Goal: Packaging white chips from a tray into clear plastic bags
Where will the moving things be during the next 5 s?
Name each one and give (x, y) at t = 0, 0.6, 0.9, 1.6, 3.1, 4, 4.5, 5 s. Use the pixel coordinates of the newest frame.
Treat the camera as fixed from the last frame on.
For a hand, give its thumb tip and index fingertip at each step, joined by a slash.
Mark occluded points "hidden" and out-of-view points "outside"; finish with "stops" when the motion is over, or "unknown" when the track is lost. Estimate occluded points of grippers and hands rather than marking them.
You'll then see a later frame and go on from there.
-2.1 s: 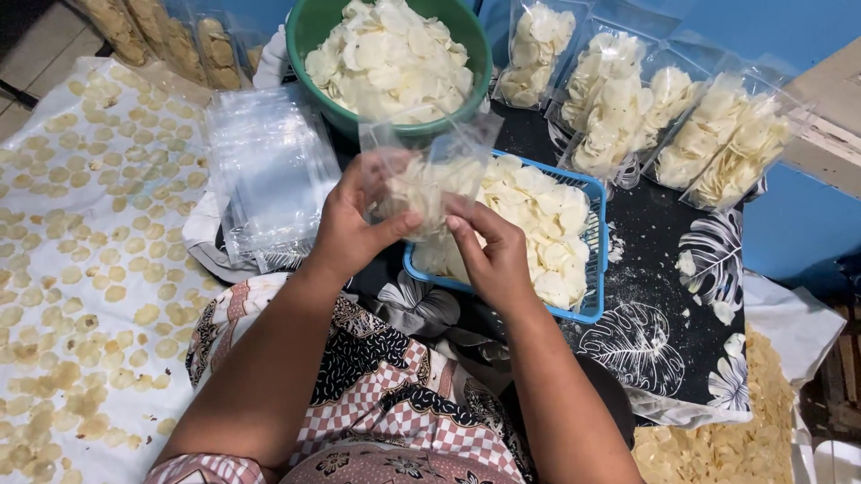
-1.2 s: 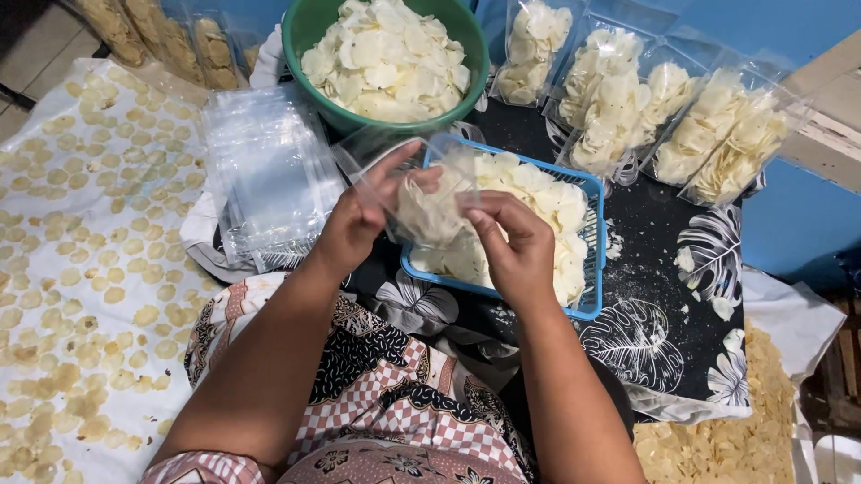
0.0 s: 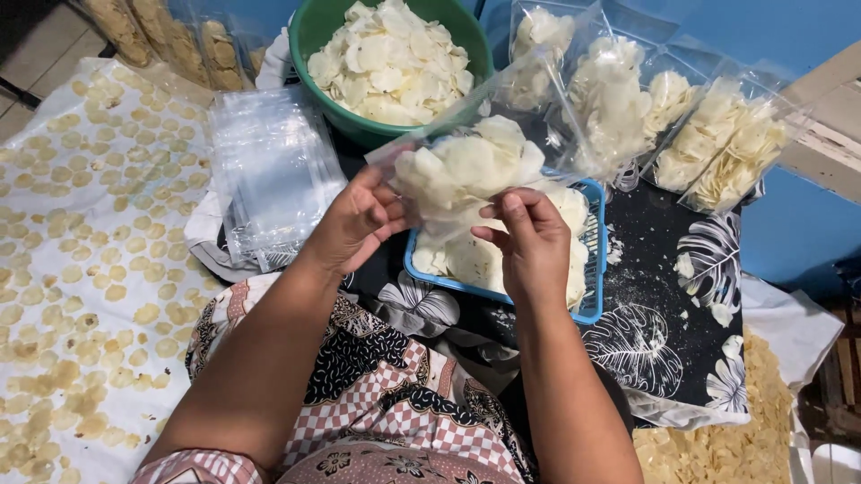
clear plastic bag of chips: (478, 159) (432, 195) (433, 231) (409, 183) (417, 200) (422, 196) stops
left hand: (381, 216)/(406, 153) (378, 185)/(379, 172) (372, 158)/(393, 177) (325, 135)/(353, 162) (349, 146)/(365, 173) stops
right hand: (512, 197)/(503, 200) (553, 201)/(543, 191) (488, 265)/(459, 249) (535, 227)/(527, 218) (547, 206)/(553, 188) (568, 204)/(553, 187) (523, 229)/(515, 217) (520, 207)/(520, 198)

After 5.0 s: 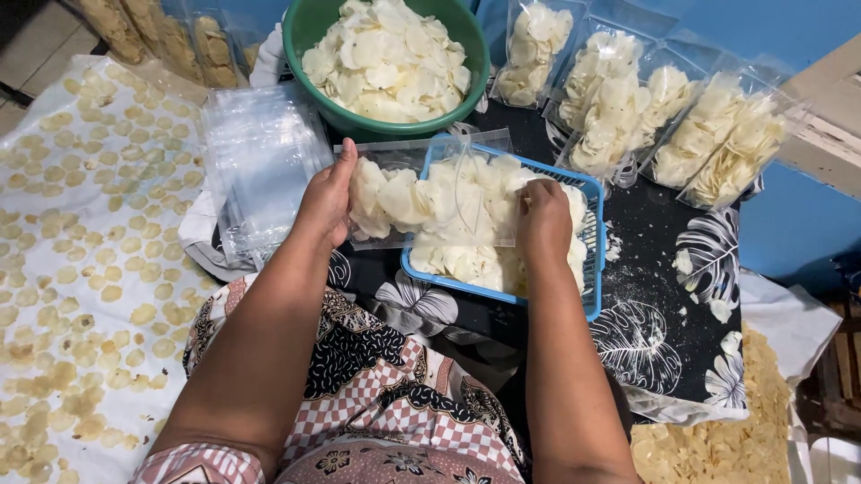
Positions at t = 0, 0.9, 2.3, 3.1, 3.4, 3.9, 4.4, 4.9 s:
clear plastic bag of chips: (422, 191) (432, 221) (436, 227) (421, 189) (423, 188) (425, 200) (430, 219) (432, 223)
white chip: hidden (478, 205) (418, 213) hidden hidden hidden hidden hidden
white chip: hidden hidden hidden hidden hidden (554, 199) (483, 236) (448, 211)
left hand: (345, 142)/(363, 171) (367, 151)/(382, 181) (372, 158)/(381, 181) (342, 144)/(356, 163) (344, 143)/(357, 164) (358, 148)/(368, 171) (372, 153)/(381, 176) (380, 161)/(386, 179)
right hand: (521, 203)/(521, 194) (514, 218)/(498, 205) (496, 258)/(453, 216) (534, 217)/(531, 210) (517, 230)/(507, 211) (564, 196)/(578, 184) (507, 231)/(497, 220) (490, 250)/(473, 204)

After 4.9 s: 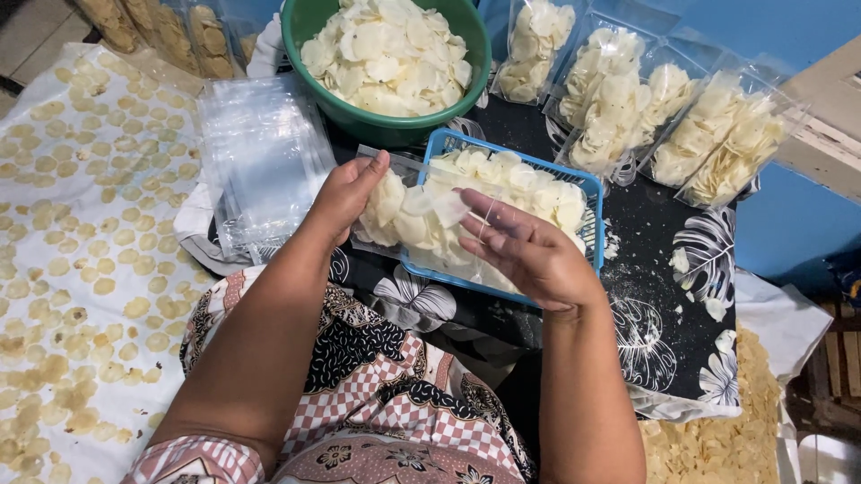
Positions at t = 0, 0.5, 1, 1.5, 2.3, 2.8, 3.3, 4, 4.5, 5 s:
clear plastic bag of chips: (433, 219) (438, 228) (440, 232) (442, 231) (437, 206) (438, 229) (443, 205) (456, 210) (428, 170) (435, 171)
left hand: (381, 155)/(386, 173) (386, 158)/(393, 176) (397, 165)/(402, 176) (397, 166)/(402, 179) (365, 144)/(378, 162) (390, 159)/(395, 174) (420, 183)/(374, 114) (438, 235)/(446, 160) (431, 202)/(400, 129) (437, 212)/(406, 138)
right hand: (492, 247)/(475, 201) (485, 245)/(469, 231) (472, 244)/(445, 220) (488, 256)/(458, 241) (510, 280)/(495, 234) (471, 287)/(440, 251) (473, 252)/(445, 231) (460, 246)/(454, 243) (544, 234)/(540, 228) (495, 229)/(497, 196)

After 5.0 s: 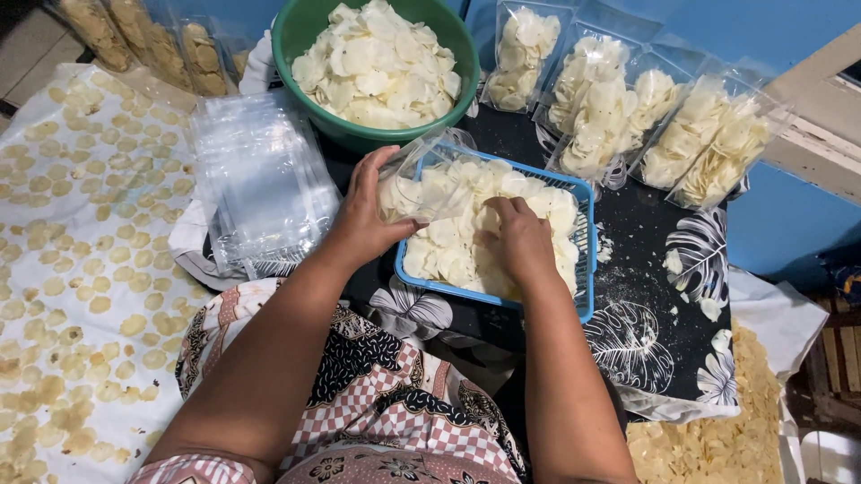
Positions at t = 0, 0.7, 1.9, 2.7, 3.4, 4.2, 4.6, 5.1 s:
clear plastic bag of chips: (424, 181) (434, 206) (432, 199) (435, 207) (432, 200) (432, 197) (434, 207) (437, 210)
white chip: hidden hidden hidden hidden hidden hidden (512, 216) (468, 217)
left hand: (427, 222)/(394, 149) (423, 235)/(415, 159) (431, 232)/(409, 156) (426, 234)/(416, 158) (427, 233)/(411, 157) (427, 236)/(406, 159) (428, 241)/(414, 160) (427, 241)/(415, 160)
right hand: (486, 237)/(487, 204) (496, 206)/(496, 203) (559, 230)/(563, 214) (479, 214)/(477, 208) (583, 242)/(574, 229) (574, 248)/(571, 223) (527, 208)/(534, 196) (491, 214)/(477, 206)

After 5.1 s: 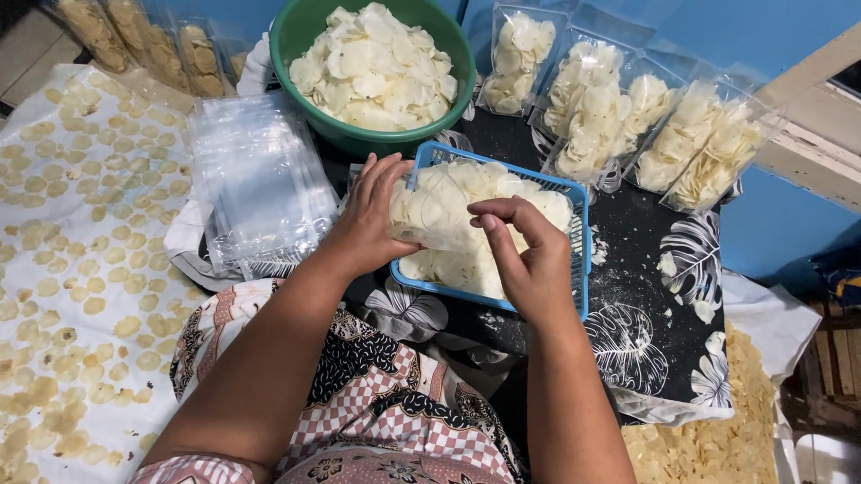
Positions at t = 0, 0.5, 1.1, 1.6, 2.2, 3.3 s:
clear plastic bag of chips: (433, 212) (433, 210) (428, 203) (427, 204) (434, 216) (448, 227)
white chip: hidden hidden hidden (528, 211) (451, 235) hidden
left hand: (423, 244)/(412, 163) (419, 243)/(413, 165) (419, 237)/(404, 162) (418, 238)/(404, 162) (421, 245)/(422, 172) (426, 245)/(434, 186)
right hand: (488, 216)/(474, 209) (449, 251)/(440, 229) (543, 231)/(546, 195) (539, 220)/(534, 214) (471, 237)/(461, 235) (466, 264)/(429, 255)

